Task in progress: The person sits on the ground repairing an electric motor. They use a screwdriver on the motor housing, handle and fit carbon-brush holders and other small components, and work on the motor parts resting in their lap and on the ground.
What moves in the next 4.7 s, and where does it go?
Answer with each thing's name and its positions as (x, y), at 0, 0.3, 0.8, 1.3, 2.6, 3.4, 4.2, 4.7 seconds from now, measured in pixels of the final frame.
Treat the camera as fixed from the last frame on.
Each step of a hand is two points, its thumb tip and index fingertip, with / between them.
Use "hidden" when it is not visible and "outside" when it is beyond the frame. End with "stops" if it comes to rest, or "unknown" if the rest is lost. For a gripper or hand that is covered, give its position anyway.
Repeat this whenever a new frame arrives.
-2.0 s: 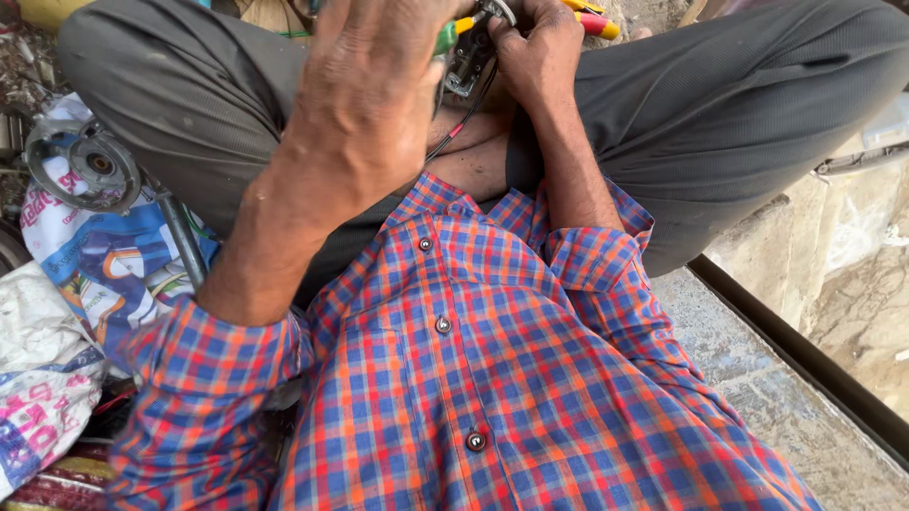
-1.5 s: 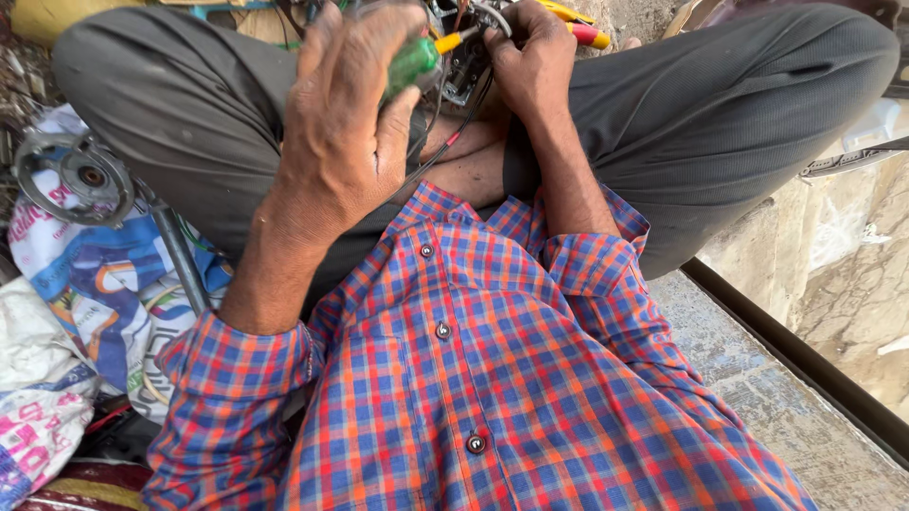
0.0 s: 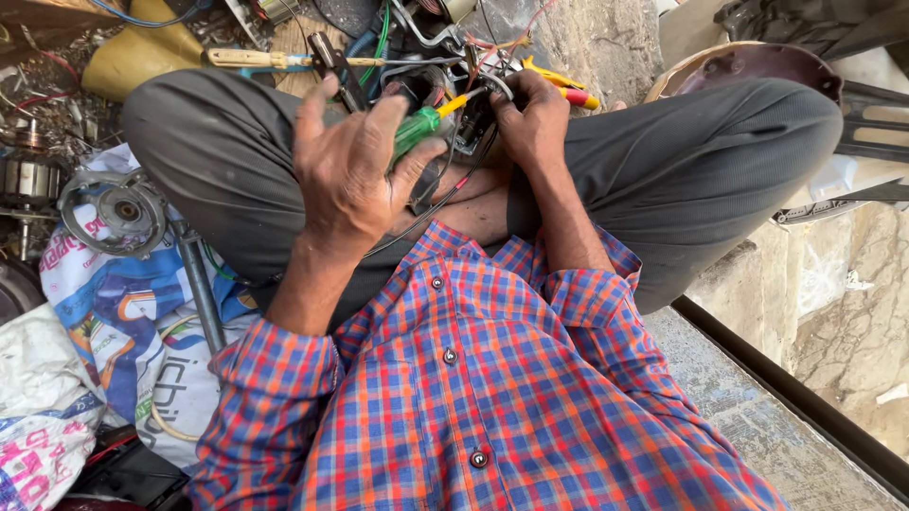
green and yellow screwdriver: (436, 114) (432, 116) (441, 116) (283, 66) (293, 62) stops
silver metal motor end bracket: (483, 114) (477, 115) (480, 117) (478, 120) (530, 141) (513, 130) (499, 122) (522, 116)
black carbon-brush holder plate: (476, 125) (470, 127) (473, 129) (473, 133) hidden (512, 141) (498, 128) (520, 113)
left hand: (441, 151)/(404, 102) (432, 147)/(399, 96) (444, 142)/(409, 105) (267, 111)/(228, 98) (518, 147)/(509, 135) (514, 113)/(507, 98) (491, 118)/(492, 93) (501, 158)/(490, 139)
right hand: (497, 94)/(504, 88) (496, 93)/(504, 87) (494, 95)/(498, 87) (490, 106)/(493, 100) (527, 155)/(533, 111) (537, 132)/(529, 93) (522, 109)/(507, 96) (553, 87)/(513, 73)

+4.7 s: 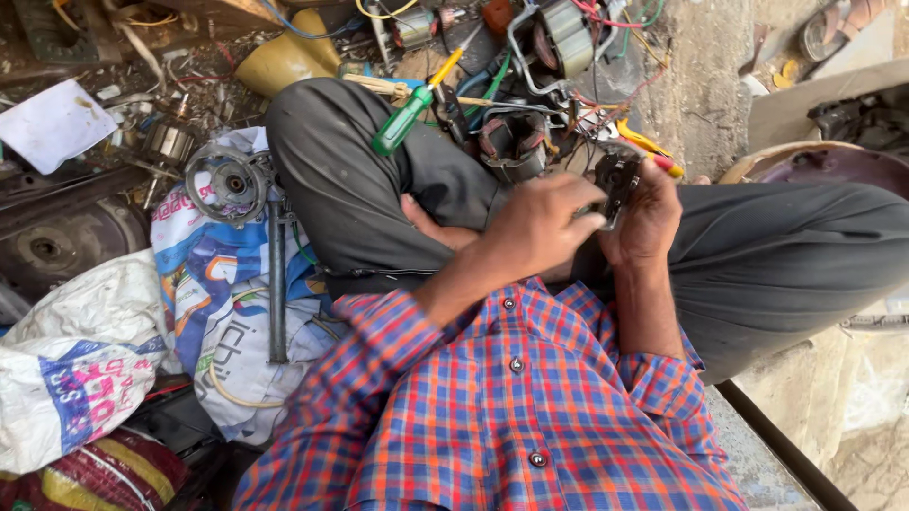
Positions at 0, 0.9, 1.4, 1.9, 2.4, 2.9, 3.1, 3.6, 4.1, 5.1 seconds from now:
green and yellow screwdriver: (429, 88) (483, 280) (508, 242) (509, 241) (510, 243) (518, 225) (547, 226) (615, 207) (617, 209) (601, 200)
silver metal motor end bracket: (618, 182) (627, 169) (636, 171) (636, 168) (611, 171) (622, 170) (627, 165) (624, 164) (624, 164) (614, 175)
black carbon-brush holder plate: (616, 179) (626, 166) (636, 166) (636, 164) (614, 175) (627, 166) (631, 163) (624, 163) (625, 163) (616, 172)
left hand: (598, 215)/(591, 196) (483, 301)/(481, 260) (514, 269)/(516, 231) (514, 264)/(512, 234) (515, 269)/(509, 233) (537, 244)/(513, 230) (568, 270)/(558, 229) (673, 261)/(699, 203) (650, 273)/(671, 219) (636, 243)/(632, 190)
right hand: (653, 164)/(619, 144) (695, 135)/(624, 130) (713, 143)/(623, 131) (707, 145)/(624, 133) (676, 150)/(619, 141) (690, 149)/(617, 139) (693, 148)/(619, 138) (682, 146)/(613, 137) (678, 145)/(610, 136) (668, 152)/(609, 144)

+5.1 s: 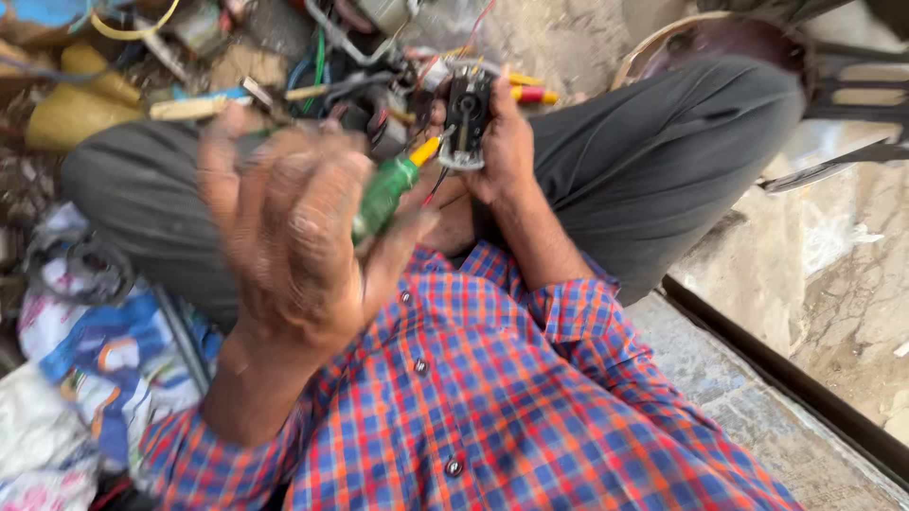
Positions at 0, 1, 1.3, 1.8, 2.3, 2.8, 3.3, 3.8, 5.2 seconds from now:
green and yellow screwdriver: (411, 163) (233, 156) (231, 138) (230, 149) (230, 149) (230, 149) (230, 149) (230, 149) (396, 240)
silver metal motor end bracket: (467, 115) (466, 113) (459, 120) (451, 124) (458, 115) (439, 117) (427, 103) (430, 94) (486, 124)
black carbon-brush holder plate: (467, 111) (466, 108) (459, 114) (450, 124) (463, 120) (439, 136) (428, 122) (429, 114) (488, 119)
left hand: (436, 209)/(363, 166) (199, 164)/(96, 151) (206, 166)/(174, 171) (431, 139)/(419, 132) (421, 143)/(417, 130) (460, 144)/(427, 106) (435, 138)/(432, 104) (444, 142)/(426, 92) (392, 276)/(374, 230)
right hand: (512, 72)/(448, 82) (514, 69)/(444, 83) (509, 67)/(432, 83) (500, 73)/(447, 77) (508, 73)/(456, 73) (489, 101)/(452, 98) (456, 118)/(445, 91) (467, 108)/(443, 81) (538, 74)/(465, 80)

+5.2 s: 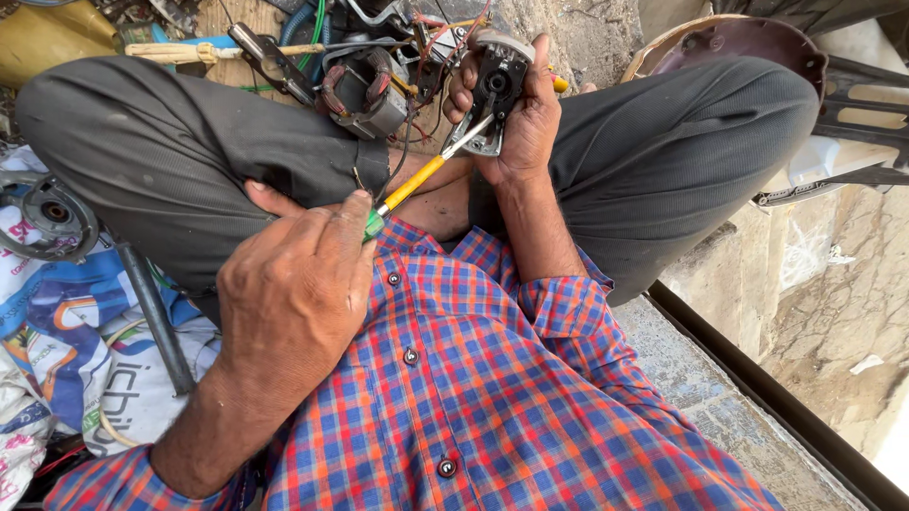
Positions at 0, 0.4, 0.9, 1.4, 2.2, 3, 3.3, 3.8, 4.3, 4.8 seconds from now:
green and yellow screwdriver: (385, 207) (389, 205) (392, 199) (389, 197) (392, 191) (441, 174) (437, 178) (446, 154) (420, 91) (418, 51)
silver metal motor end bracket: (491, 94) (499, 94) (499, 94) (497, 94) (480, 100) (482, 80) (470, 82) (443, 51) (449, 8) outside
black carbon-brush holder plate: (494, 88) (499, 88) (499, 88) (497, 89) (485, 98) (486, 76) (473, 74) (443, 47) (450, 3) outside
left hand: (377, 247)/(362, 192) (381, 246)/(371, 192) (368, 229)/(374, 188) (365, 223)/(372, 187) (395, 214)/(371, 201) (465, 236)/(475, 192) (433, 264)/(443, 256) (472, 239)/(494, 213) (407, 153)/(400, 101) (405, 103)/(406, 65)
right hand: (553, 43)/(474, 41) (551, 48)/(476, 43) (555, 49)/(479, 41) (549, 53)/(477, 43) (542, 58)/(475, 53) (554, 48)/(466, 48) (541, 28)/(447, 34) outside/(419, 13) outside outside

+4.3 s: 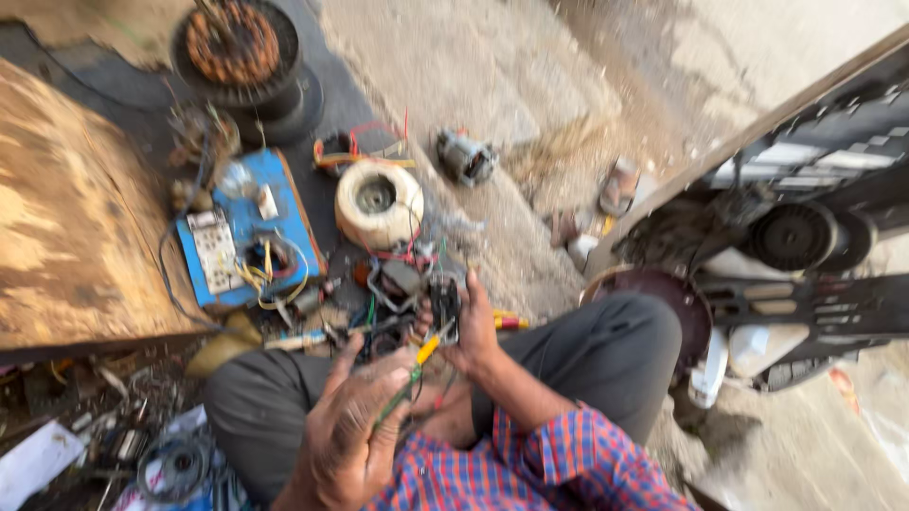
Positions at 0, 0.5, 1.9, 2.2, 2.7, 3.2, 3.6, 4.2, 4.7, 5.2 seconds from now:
green and yellow screwdriver: (420, 361) (425, 333) (439, 434) (286, 400) (371, 351) stops
silver metal motor end bracket: (445, 305) (442, 291) (452, 377) (439, 353) (429, 371) (445, 343) (446, 310) (456, 329) (470, 325) (426, 317)
black carbon-brush holder plate: (445, 302) (442, 288) (451, 374) (439, 349) (431, 367) hidden hidden hidden (473, 324) (426, 338)
left hand: (405, 402)/(393, 374) (411, 370)/(405, 350) (440, 508)/(410, 500) (278, 442)/(237, 467) (418, 413)/(410, 407) (452, 375)/(447, 380) (456, 342)/(451, 334) (436, 385)/(430, 376) (442, 370)/(432, 364) (447, 338)/(434, 324)
right hand: (472, 274)/(431, 287) (470, 258)/(438, 272) (487, 337)/(433, 360) (467, 314)/(418, 332) (461, 324)/(415, 343) (461, 329)/(440, 338) (474, 292)/(451, 309) (481, 293)/(452, 306) (495, 289)/(456, 308) (443, 310)/(430, 310)

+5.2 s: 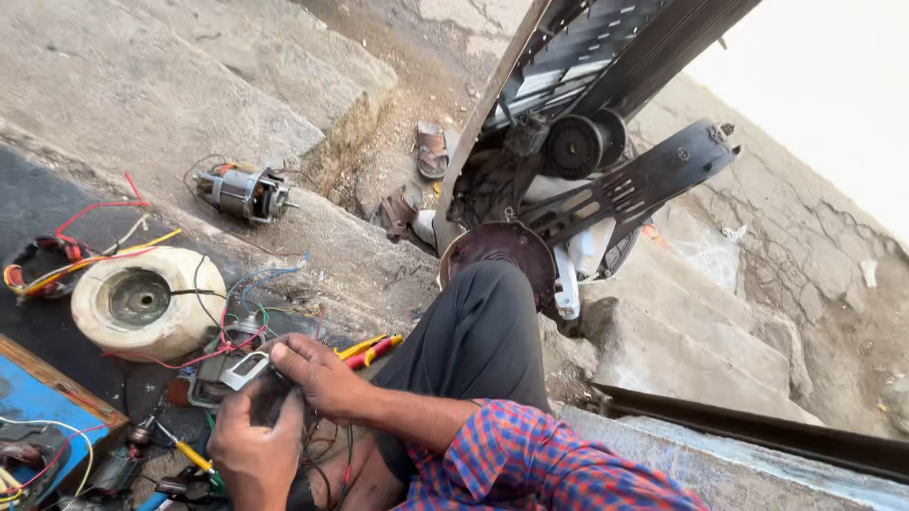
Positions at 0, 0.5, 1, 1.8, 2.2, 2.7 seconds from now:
silver metal motor end bracket: (259, 375) (282, 360) (292, 353) (253, 394) (262, 402) (313, 279)
black carbon-brush holder plate: (267, 403) (222, 459) hidden hidden hidden hidden
left hand: (298, 386)/(270, 379) (257, 450)/(190, 440) (357, 441)/(324, 413) (275, 428)/(176, 429) (275, 437)/(211, 423) (243, 447)/(204, 429)
right hand: (279, 352)/(265, 360) (302, 312)/(278, 337) (307, 308)/(278, 329) (285, 372)/(265, 346) (274, 404)/(239, 373) (328, 293)/(319, 266)

